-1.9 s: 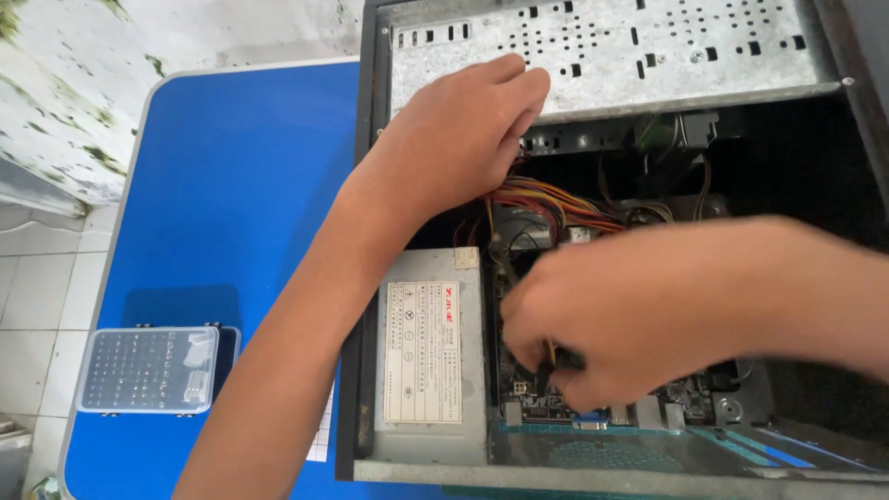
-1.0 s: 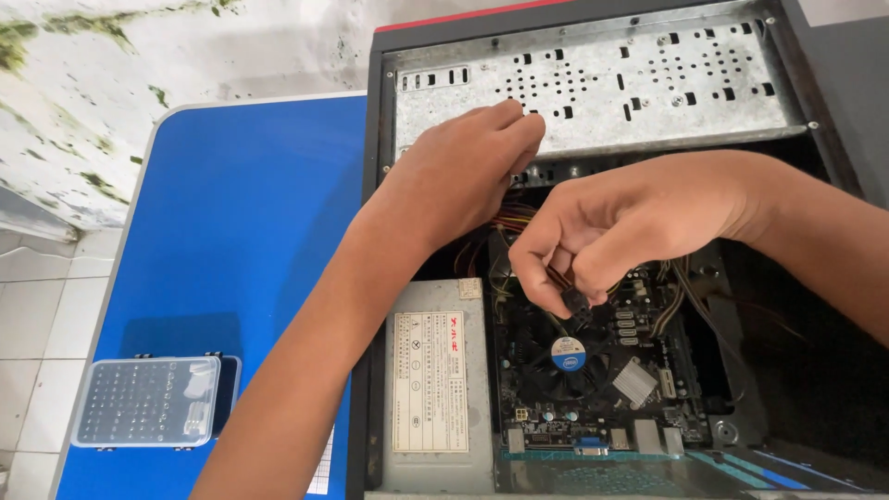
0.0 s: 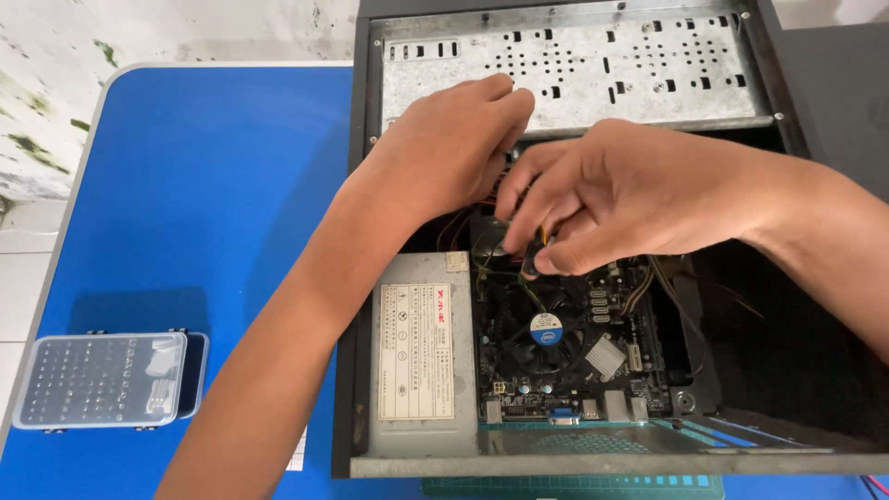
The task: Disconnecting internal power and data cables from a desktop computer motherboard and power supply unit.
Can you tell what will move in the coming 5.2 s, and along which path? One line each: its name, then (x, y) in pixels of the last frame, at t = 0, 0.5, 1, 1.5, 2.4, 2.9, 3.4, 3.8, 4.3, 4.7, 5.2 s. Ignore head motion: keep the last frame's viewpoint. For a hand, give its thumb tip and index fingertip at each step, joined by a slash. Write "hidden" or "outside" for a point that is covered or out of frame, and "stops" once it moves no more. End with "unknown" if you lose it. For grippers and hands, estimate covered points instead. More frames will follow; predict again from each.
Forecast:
yellow and black CPU power cable: (539, 250) (565, 193) (557, 188) (553, 184) (541, 203) (552, 196) (540, 202) (540, 174) (524, 209) (521, 282) (510, 256)
multicolored power wire bundle: (486, 199) (523, 232) (517, 220) (515, 222) (512, 239) (504, 235) (481, 181) (481, 181) (481, 181) (508, 186) (510, 172)
left hand: (495, 138)/(492, 143) (547, 196)/(503, 214) (555, 192)/(550, 196) (549, 194)/(547, 200) (526, 218)/(523, 219) (536, 214)/(542, 224) (521, 87)/(514, 37) (550, 97)/outside (475, 149)/(529, 41) (503, 107)/(527, 106) (498, 111)/(530, 117)
right hand: (542, 270)/(509, 263) (570, 234)/(586, 149) (554, 225)/(568, 159) (556, 219)/(571, 199) (545, 253)/(555, 226) (542, 233)/(521, 230) (531, 230)/(518, 220) (526, 203)/(514, 189) (518, 237)/(513, 231) (521, 321)/(521, 307) (506, 291)/(506, 278)

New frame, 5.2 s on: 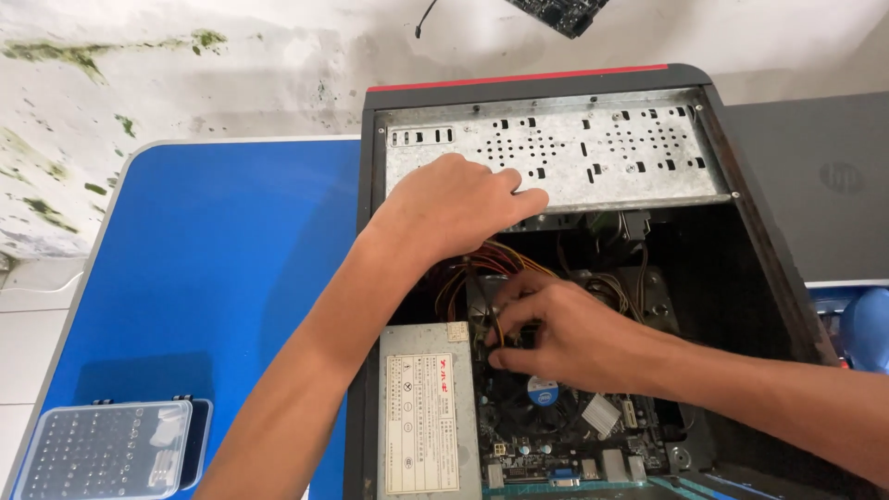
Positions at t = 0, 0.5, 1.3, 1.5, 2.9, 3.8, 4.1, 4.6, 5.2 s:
yellow and black CPU power cable: (497, 331) (492, 260) (493, 255) (493, 255) (494, 384) (527, 436) (575, 454) (569, 456) (483, 438)
multicolored power wire bundle: (493, 258) (475, 270) (463, 273) (463, 273) (501, 271) (504, 285) (518, 298) (523, 304) (516, 298)
left hand: (481, 201)/(510, 206) (485, 207)/(511, 209) (488, 216)/(500, 216) (488, 217)/(501, 214) (481, 199)/(516, 209) (480, 222)/(481, 205) (498, 263)/(464, 254) (507, 323)/(474, 310) (470, 291)/(467, 292)
right hand: (495, 365)/(495, 351) (476, 290)/(470, 271) (475, 283)/(475, 271) (475, 280)/(473, 270) (502, 411)/(485, 409) (561, 468)/(562, 471) (623, 485)/(615, 483) (605, 482)/(601, 485) (503, 460)/(518, 460)

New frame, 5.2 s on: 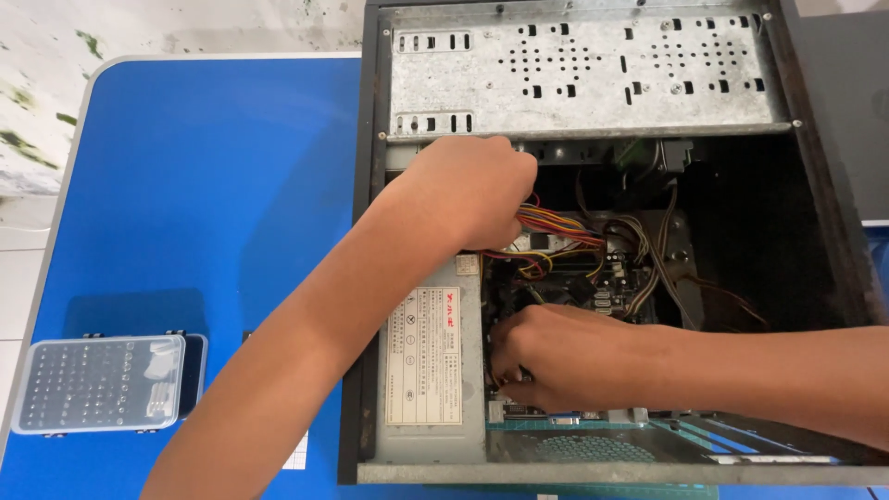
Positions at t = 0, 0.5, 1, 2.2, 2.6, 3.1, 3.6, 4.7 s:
left hand: (485, 215)/(482, 216) (505, 234)/(485, 228) (508, 236)/(495, 226) (504, 236)/(492, 226) (502, 235)/(480, 229) (508, 237)/(487, 227) (507, 241)/(486, 228) (507, 242)/(492, 237)
right hand: (511, 391)/(526, 392) (509, 385)/(508, 381) (505, 381)/(504, 379) (510, 386)/(507, 378) (515, 381)/(535, 386) (518, 380)/(526, 393) (526, 373)/(537, 392) (521, 379)/(531, 390)

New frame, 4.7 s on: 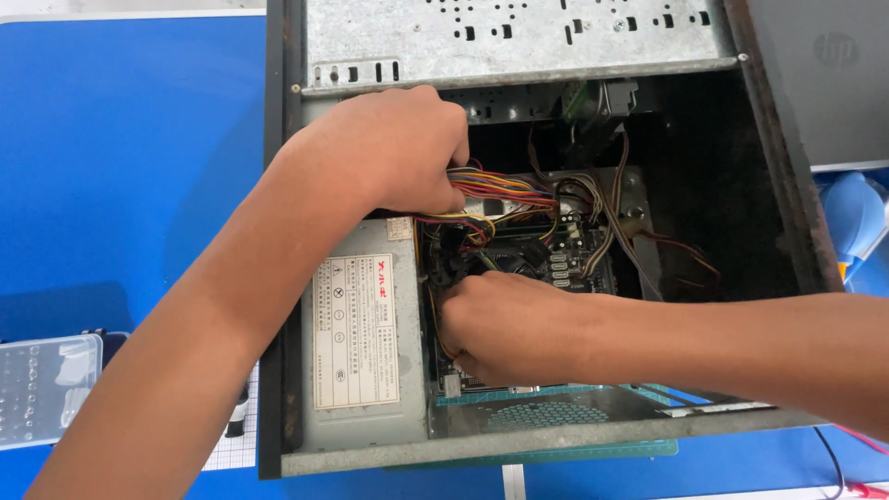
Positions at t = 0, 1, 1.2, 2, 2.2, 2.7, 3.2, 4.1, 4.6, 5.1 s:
multicolored power wire bundle: (479, 183) (476, 184) (476, 183) (472, 176) (469, 178) (472, 178) (474, 173) (463, 197) stops
left hand: (446, 200)/(430, 197) (447, 203)/(427, 199) (449, 204)/(428, 199) (449, 201)/(444, 181) (446, 203)/(442, 180) (447, 193)/(446, 174) (447, 180)/(436, 182) (472, 160)/(469, 196) (584, 175)/(597, 204) (611, 209)/(590, 206)
right hand: (473, 349)/(485, 359) (482, 342)/(484, 357) (486, 340)/(485, 351) (493, 343)/(493, 338) (482, 311)/(495, 306) (453, 354)/(486, 333) (440, 357)/(480, 343) (644, 241)/(658, 242) (684, 224)/(660, 225) (646, 172)/(633, 161)

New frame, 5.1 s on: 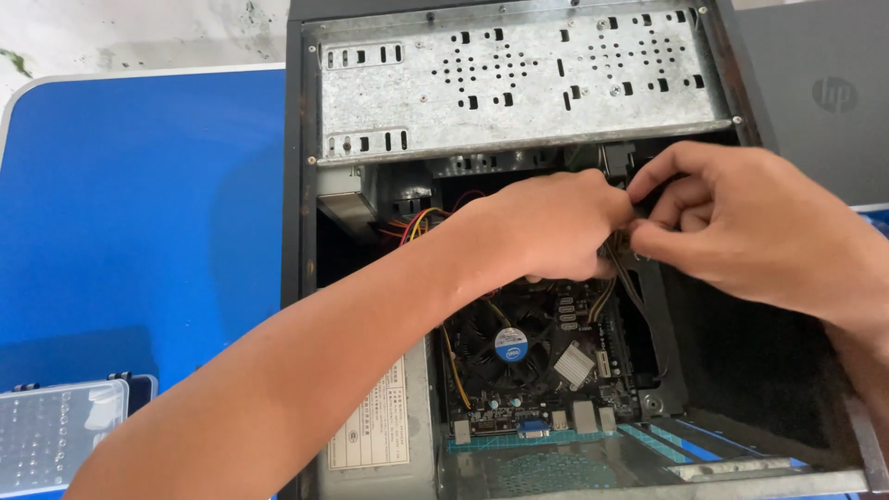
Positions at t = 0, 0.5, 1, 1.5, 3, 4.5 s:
cable with beige Molex connector: (621, 233) (619, 214) (600, 236) (591, 254) (594, 259) (599, 217)
cable with black Molex connector: hidden hidden (621, 241) (614, 253) (615, 259) (623, 223)
left hand: (616, 264)/(595, 259) (625, 238)/(588, 270) (581, 236)/(579, 266) (575, 277)/(545, 268) (604, 286)/(553, 285) (606, 245)/(578, 257)
right hand: (647, 233)/(636, 219) (655, 175)/(638, 180) (621, 276)/(610, 224) (603, 271)/(608, 272) (604, 280)/(629, 294) (609, 240)/(633, 262)

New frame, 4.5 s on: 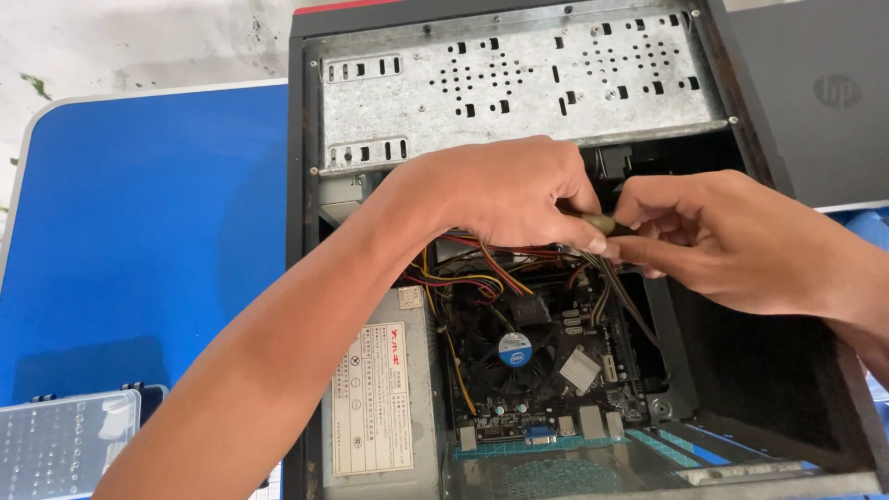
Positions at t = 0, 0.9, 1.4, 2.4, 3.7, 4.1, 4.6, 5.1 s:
cable with beige Molex connector: (597, 224) (598, 208) (598, 236) (566, 240) (598, 202) (611, 169) (616, 226) (613, 222)
cable with black Molex connector: (622, 229) (623, 217) (624, 245) (635, 245) (641, 236) stops
left hand: (605, 251)/(577, 263) (608, 233)/(557, 252) (605, 260)/(554, 267) (540, 243)/(575, 287) (569, 218)/(581, 237) (581, 188)/(569, 214) (613, 215)/(565, 242) (603, 217)/(563, 240)
right hand: (609, 246)/(634, 267) (615, 230)/(628, 255) (600, 265)/(614, 274) (631, 273)/(604, 264) (636, 264)/(610, 256) (630, 266)/(609, 260) (627, 266)/(622, 273) (625, 264)/(611, 266)

